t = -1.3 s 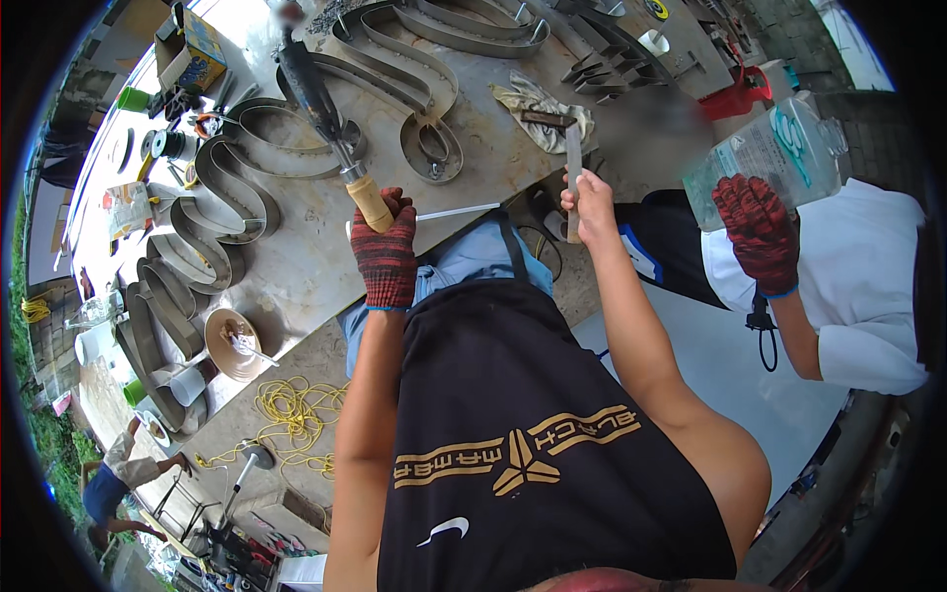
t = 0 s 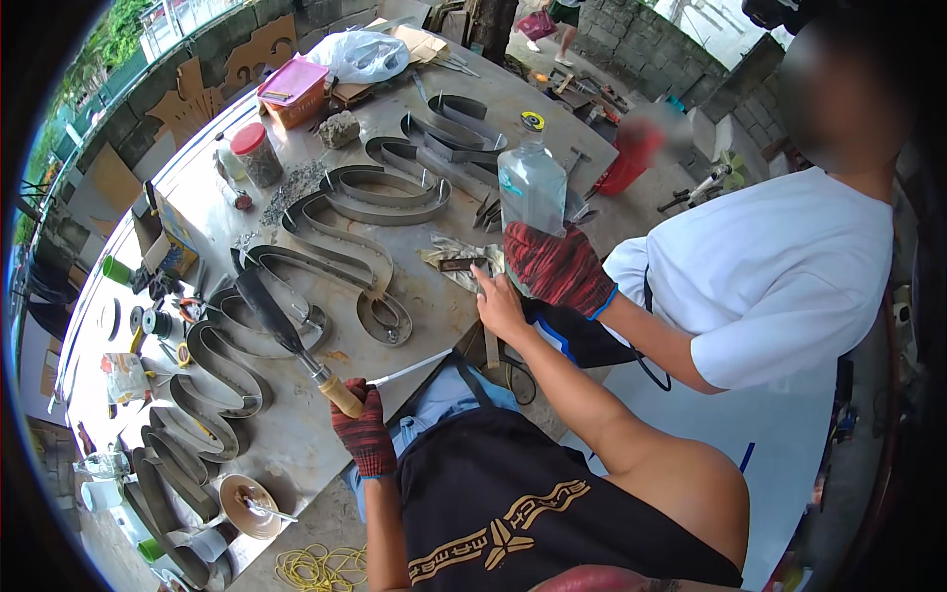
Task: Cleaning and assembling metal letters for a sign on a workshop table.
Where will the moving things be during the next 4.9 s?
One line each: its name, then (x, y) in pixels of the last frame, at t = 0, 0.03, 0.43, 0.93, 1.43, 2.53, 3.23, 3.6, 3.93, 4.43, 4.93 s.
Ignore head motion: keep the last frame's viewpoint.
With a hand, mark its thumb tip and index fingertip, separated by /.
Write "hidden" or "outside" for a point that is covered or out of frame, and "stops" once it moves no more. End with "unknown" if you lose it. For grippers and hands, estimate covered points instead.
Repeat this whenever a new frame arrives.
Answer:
soldering iron with wooden handle: (293, 340) (292, 342) (278, 354) (273, 357) (271, 353) (275, 352) (273, 352) (250, 362) (259, 351) (398, 322) (395, 322)
left hand: (373, 391)/(358, 385) (373, 391)/(358, 386) (361, 393)/(346, 387) (362, 397)/(347, 391) (359, 399)/(345, 389) (362, 400)/(350, 393) (358, 400)/(348, 390) (331, 407)/(318, 390) (346, 406)/(332, 382) (509, 401)/(481, 391) (524, 402)/(490, 404)
right hand: (482, 297)/(478, 268) (482, 296)/(477, 267) (506, 302)/(507, 281) (508, 284)/(468, 291) (510, 284)/(486, 298) (512, 283)/(482, 296) (511, 320)/(512, 306) (509, 332)/(509, 322) (515, 364)/(509, 362) (491, 384)/(492, 376) (493, 389)/(487, 382)

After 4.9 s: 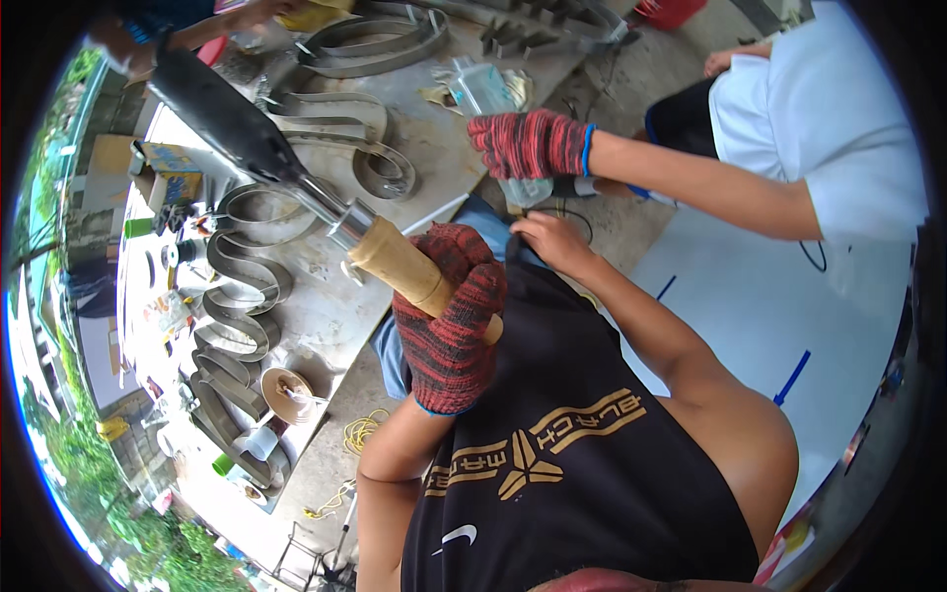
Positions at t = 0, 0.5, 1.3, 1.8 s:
soldering iron with wooden handle: (308, 192) (269, 221) (294, 214) (291, 214)
black power cord with yellow end: (516, 234) (553, 249) (541, 245) (541, 245)
left hand: (502, 277)/(458, 279) (399, 255)/(389, 242) (402, 242)/(392, 238) (402, 242)/(391, 238)
right hand: (522, 238)/(516, 229) (569, 253)/(568, 247) (564, 226)/(563, 220) (567, 227)/(565, 221)

